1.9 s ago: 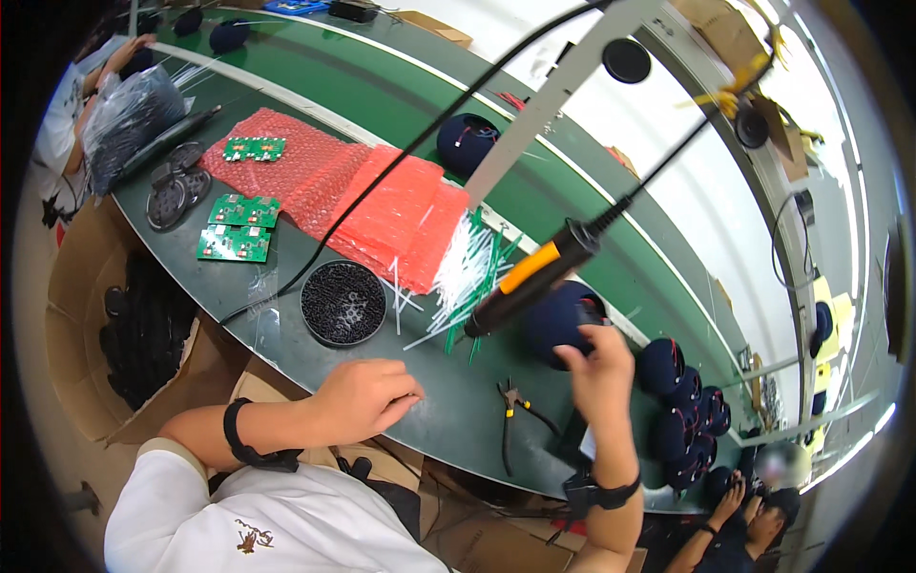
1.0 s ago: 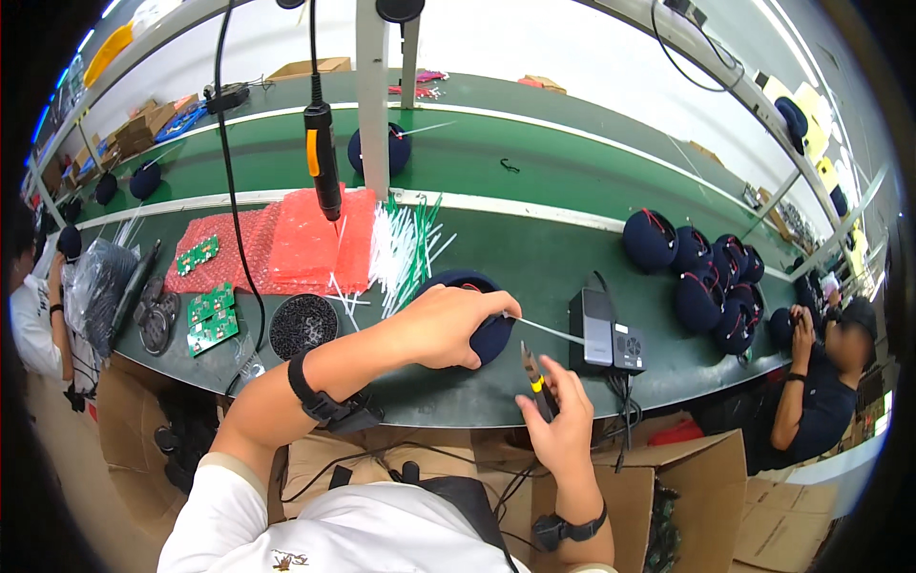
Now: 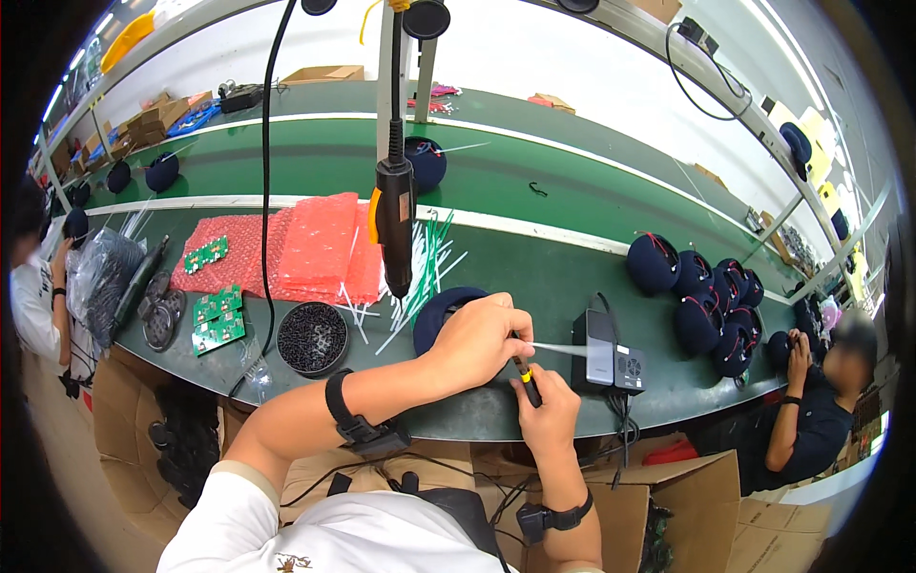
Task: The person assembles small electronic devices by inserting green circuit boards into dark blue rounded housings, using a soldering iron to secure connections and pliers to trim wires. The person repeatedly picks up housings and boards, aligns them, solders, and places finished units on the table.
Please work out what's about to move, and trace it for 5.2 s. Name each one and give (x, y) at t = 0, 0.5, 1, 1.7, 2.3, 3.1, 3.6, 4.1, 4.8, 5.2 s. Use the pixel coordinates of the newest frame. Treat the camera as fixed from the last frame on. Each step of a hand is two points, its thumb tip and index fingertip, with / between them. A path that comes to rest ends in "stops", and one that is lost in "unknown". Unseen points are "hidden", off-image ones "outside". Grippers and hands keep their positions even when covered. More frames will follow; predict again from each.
dark blue round housing: (455, 327) (467, 338) (507, 285) (587, 197) stops
dark blue round housing: (419, 163) (419, 163) (419, 163) (459, 171) (470, 214) (413, 354) (415, 355) (413, 355) (412, 360) (417, 369)
yellow and black cutting pliers: (525, 375) (521, 361) (522, 371) (522, 371) (522, 371) (522, 371) (506, 411) (489, 399) (495, 395) (512, 370)
white cable tie tail: (464, 148) (464, 148) (464, 148) hidden hidden (513, 379) (536, 383) (539, 380) (538, 338) hidden
left hand: (528, 349)/(520, 343) (421, 279)/(410, 272) (421, 323)/(408, 307) (428, 344)/(429, 334) (435, 314)/(436, 300) (465, 406)/(475, 369) (465, 401)/(470, 368) (465, 401)/(469, 368) (467, 359)/(460, 353) (401, 291)/(402, 280)
right hand: (515, 382)/(529, 365) (507, 380)/(537, 343) (515, 329)/(544, 292) (496, 189)/(502, 157) (494, 245)/(504, 210) (508, 393)/(536, 368) (499, 415)/(512, 392) (487, 408)/(494, 383) (486, 399)/(500, 375) (456, 411)/(471, 364)

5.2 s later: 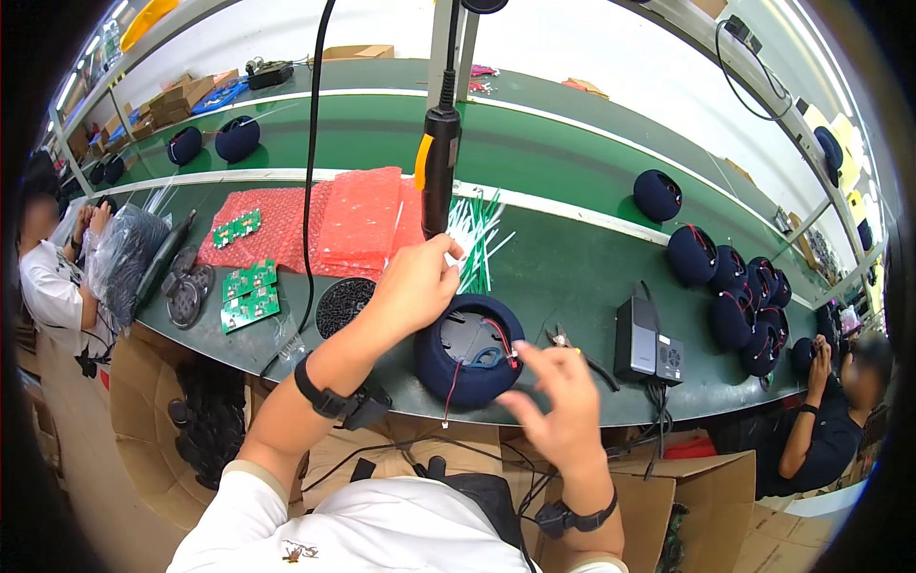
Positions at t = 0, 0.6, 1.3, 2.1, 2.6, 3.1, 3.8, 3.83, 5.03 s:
dark blue round housing: (469, 351) (545, 283) (542, 157) (556, 153) stops
left hand: (452, 269)/(452, 258) (472, 300)/(474, 265) (482, 326)/(487, 314) (477, 335)/(485, 326) (496, 328)/(504, 319) (579, 248)/(585, 254) (599, 266)/(601, 268) (599, 266)/(601, 268) (585, 262)/(586, 264)
right hand: (506, 396)/(526, 348) (559, 330)/(594, 296) (553, 169)/(569, 158) (566, 197)/(586, 197) (578, 204)/(574, 216) (588, 260)/(580, 272) (599, 287)/(586, 293) (599, 289)/(587, 295) (560, 383)/(569, 388)

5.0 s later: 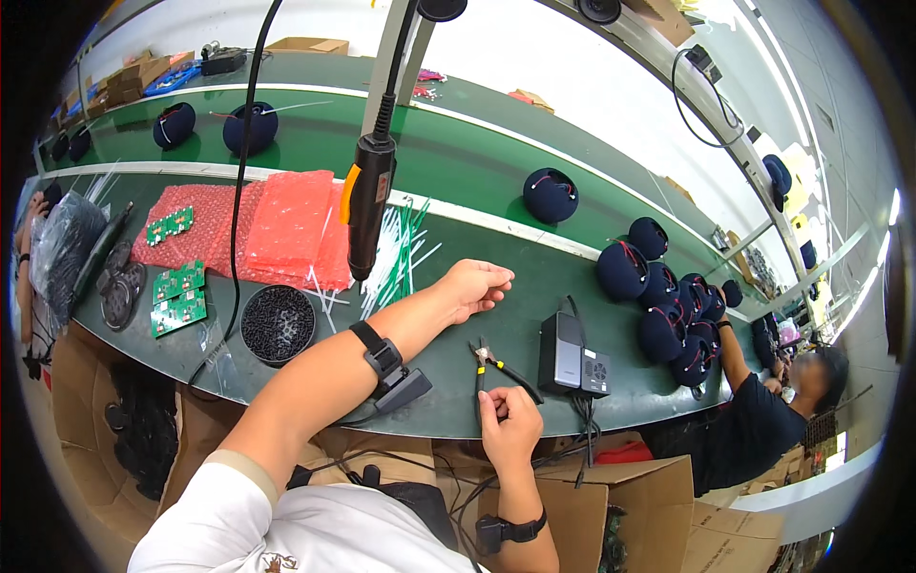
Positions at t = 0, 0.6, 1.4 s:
left hand: (510, 275)/(511, 277) (482, 262)/(485, 266) (406, 391)/(405, 390)

